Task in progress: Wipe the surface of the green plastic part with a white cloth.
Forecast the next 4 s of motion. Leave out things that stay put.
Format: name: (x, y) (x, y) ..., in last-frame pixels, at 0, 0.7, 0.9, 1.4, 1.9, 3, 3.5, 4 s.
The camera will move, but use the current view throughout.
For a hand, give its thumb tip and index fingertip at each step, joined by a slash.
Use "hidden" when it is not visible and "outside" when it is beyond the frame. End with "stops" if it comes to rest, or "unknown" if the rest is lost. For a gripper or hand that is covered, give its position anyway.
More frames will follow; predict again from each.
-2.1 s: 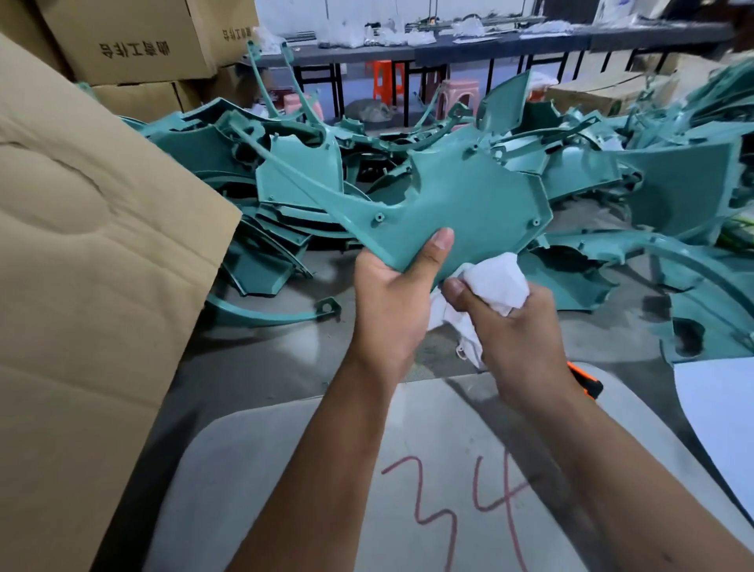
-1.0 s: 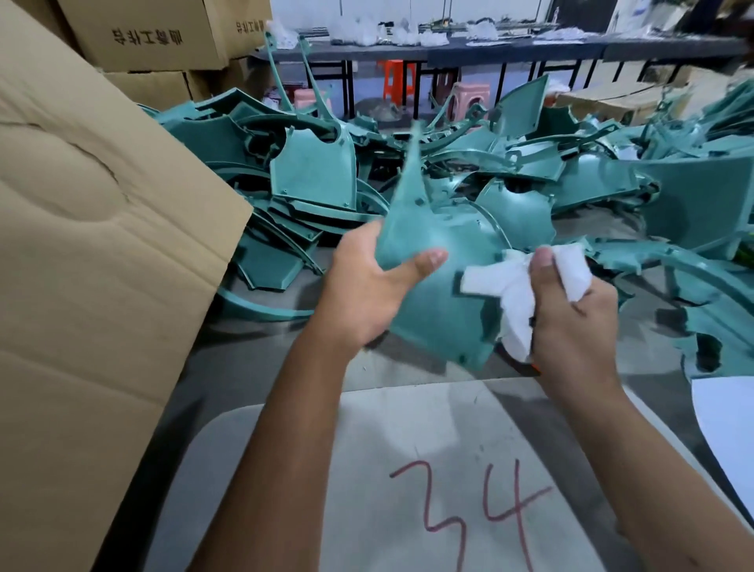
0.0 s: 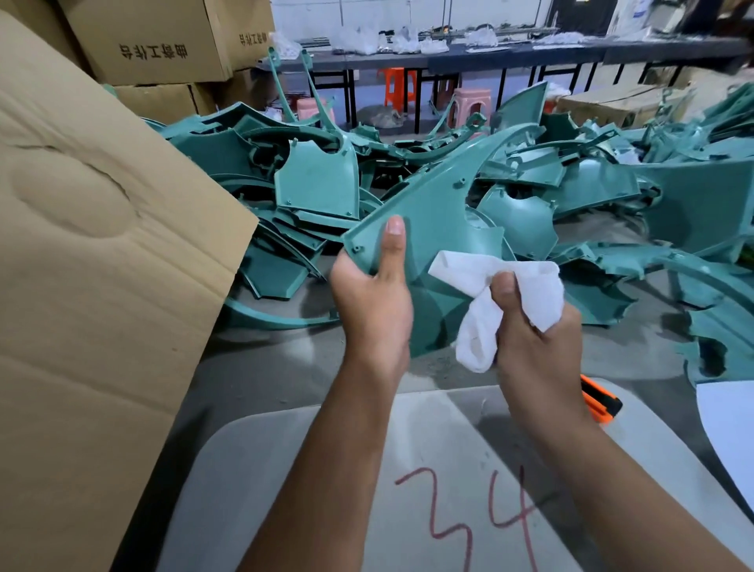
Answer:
green plastic part with curved arm: (434, 242) (431, 266) (395, 302) (428, 324) (430, 310) (345, 318) (368, 322) (429, 320)
white cloth: (497, 295) (494, 308) (509, 297) (501, 326) (519, 280) (507, 276) (483, 309) (569, 273)
left hand: (390, 224)/(389, 229) (393, 237)/(388, 263) (369, 245)/(376, 288) (415, 265)/(411, 299) (410, 265)/(415, 307) (309, 245)/(303, 293) (340, 241)/(315, 285) (423, 321)/(423, 279)
right hand: (506, 269)/(469, 314) (470, 298)/(459, 294) (501, 262)/(486, 275) (457, 292)/(489, 348) (475, 276)/(461, 283) (503, 292)/(502, 301) (481, 300)/(489, 324) (561, 271)/(553, 271)

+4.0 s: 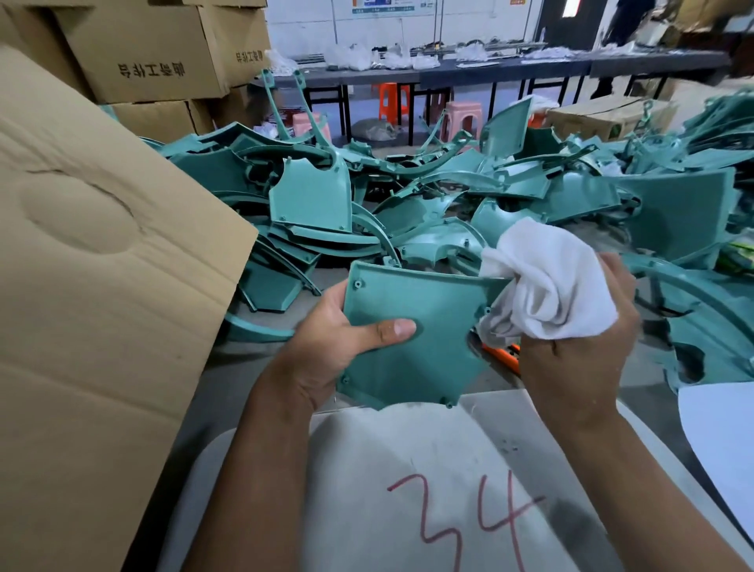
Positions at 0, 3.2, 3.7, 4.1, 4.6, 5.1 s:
green plastic part with curved arm: (418, 330) (443, 280) (437, 245) (418, 261) (397, 278) (429, 290)
white cloth: (548, 283) hidden (481, 298) (475, 269) (524, 312) (499, 311)
left hand: (412, 331)/(411, 291) (403, 271)/(410, 273) (398, 267)/(390, 271) unknown

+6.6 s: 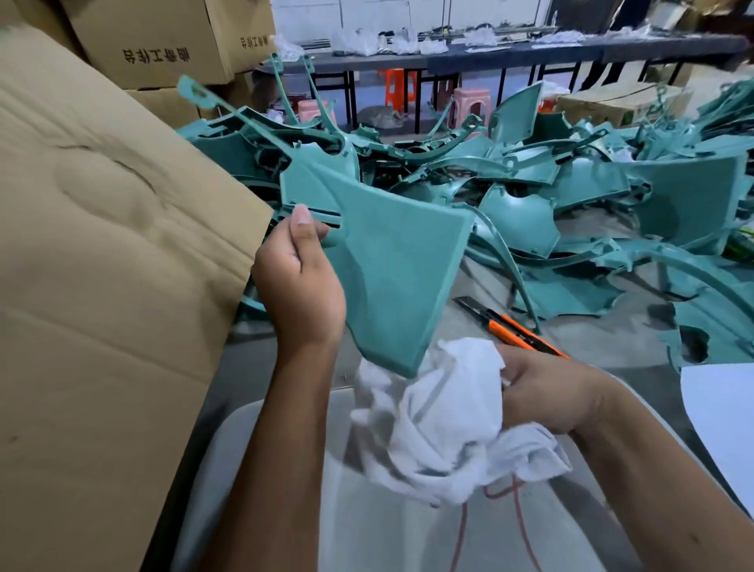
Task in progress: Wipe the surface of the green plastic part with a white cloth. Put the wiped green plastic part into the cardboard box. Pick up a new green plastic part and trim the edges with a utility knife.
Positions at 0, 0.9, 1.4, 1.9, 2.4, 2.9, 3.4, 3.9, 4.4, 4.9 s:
green plastic part with curved arm: (392, 269) (412, 273) (503, 235) outside hidden hidden hidden hidden hidden hidden
white cloth: (442, 422) (426, 433) stops
green plastic part with curved arm: (316, 171) (316, 171) (316, 171) (316, 171) (316, 171) (316, 171) (316, 171) (333, 143) (359, 262) (356, 282)
orange and black utility knife: (516, 333) (516, 333) (516, 333) hidden hidden hidden hidden (528, 354) (522, 316) (481, 275)
left hand: (292, 213)/(327, 239) (359, 222)/(345, 259) (441, 171)/(440, 195) unknown
right hand: (462, 428)/(424, 387) (462, 280)/(438, 295) (533, 244)/(507, 253) outside outside (297, 185)/(287, 210) (371, 248)/(376, 236) (476, 296)/(493, 291) (496, 301)/(526, 308) (484, 275)/(480, 291)

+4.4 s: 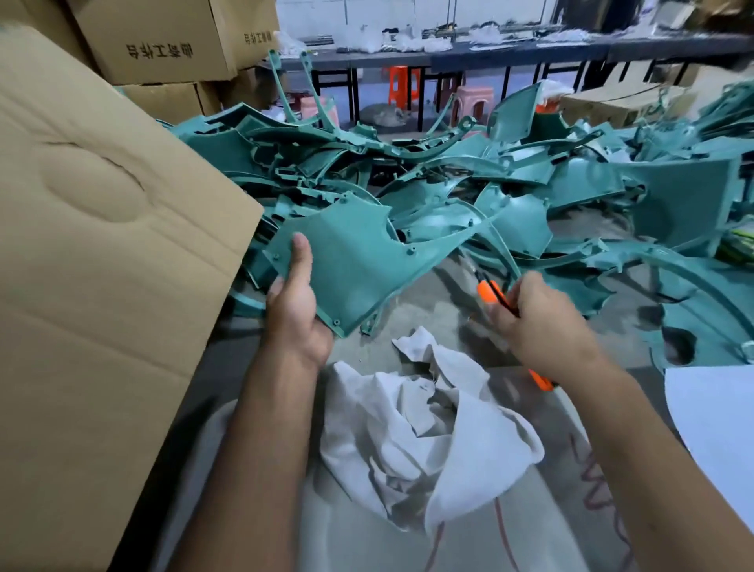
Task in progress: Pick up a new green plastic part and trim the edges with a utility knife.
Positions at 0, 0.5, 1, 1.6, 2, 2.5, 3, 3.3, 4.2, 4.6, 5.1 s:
green plastic part with curved arm: (348, 259) (344, 280) (346, 308) (355, 323) (352, 322) (361, 314) (373, 324) (365, 323) (367, 329) (364, 323) (342, 292)
orange and black utility knife: (509, 316) (466, 275) (462, 313) (497, 312) (449, 340) (509, 307) (456, 339) (462, 325) (467, 331) (470, 329) (453, 300)
left hand: (307, 241)/(324, 241) (332, 301)/(327, 264) (321, 310)/(328, 306) (325, 305)/(345, 309) (321, 307)/(339, 312) (328, 303)/(348, 301) (337, 308)/(355, 310) (332, 307)/(351, 311) (333, 314)/(356, 314) (331, 313)/(357, 310) (307, 293)/(315, 292)
right hand: (486, 301)/(515, 308) (471, 274)/(467, 290) (455, 309)/(483, 336) (506, 324)/(500, 300) (441, 348)/(444, 341) (512, 307)/(512, 300) (446, 347)/(456, 347) (458, 332)/(445, 329) (464, 337)/(443, 335) (471, 334)/(448, 331) (456, 298)/(447, 301)

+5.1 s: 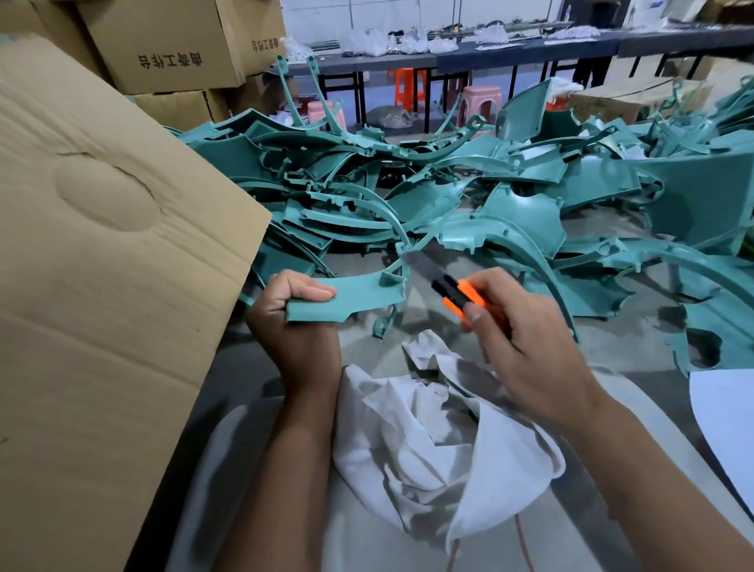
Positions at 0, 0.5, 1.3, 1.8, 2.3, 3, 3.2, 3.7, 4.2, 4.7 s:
green plastic part with curved arm: (353, 295) (354, 298) (362, 300) (357, 299) (363, 297) (393, 284) (388, 285) (392, 287) (402, 285) (405, 280)
orange and black utility knife: (467, 302) (462, 298) (456, 308) (454, 305) (466, 292) (469, 287) (451, 300) (449, 298) (479, 271) (494, 271)
left hand: (318, 296)/(326, 295) (318, 304)/(331, 302) (328, 305)/(339, 304) (325, 307)/(334, 305) (328, 312)/(335, 303) (392, 285)/(392, 297) (390, 285)/(386, 300) (392, 289)/(385, 315) (402, 288)/(386, 295) (407, 280)/(395, 320)
right hand: (469, 300)/(460, 303) (463, 303)/(457, 302) (459, 311)/(450, 306) (457, 306)/(448, 305) (469, 295)/(462, 290) (474, 290)/(468, 285) (454, 300)/(446, 293) (454, 298)/(449, 294) (486, 276)/(481, 279) (500, 274)/(494, 272)

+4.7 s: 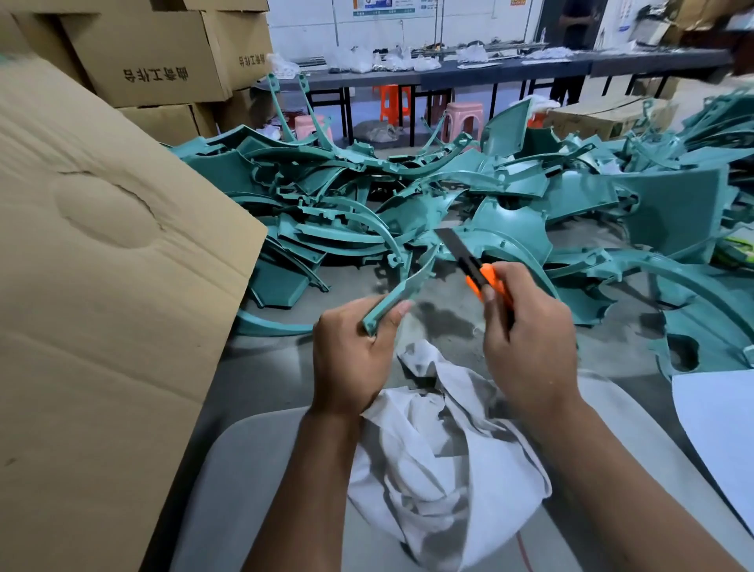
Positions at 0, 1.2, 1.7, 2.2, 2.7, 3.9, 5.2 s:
green plastic part with curved arm: (401, 292) (432, 319) (408, 304) (400, 309) (367, 303) (377, 294) (419, 257)
orange and black utility knife: (485, 282) (512, 309) (519, 295) (482, 301) (460, 310) (471, 311) (490, 296)
left hand: (402, 293)/(391, 331) (423, 339)/(458, 350) (394, 304)/(386, 283) (367, 332)/(357, 309) (358, 308)/(342, 300) (344, 301)/(318, 307) (395, 265)/(393, 293)
right hand: (491, 285)/(485, 283) (466, 300)/(476, 298) (483, 275)/(489, 294) (466, 299)/(470, 296) (475, 313)/(450, 277) (483, 315)/(459, 281) (470, 290)/(475, 319)

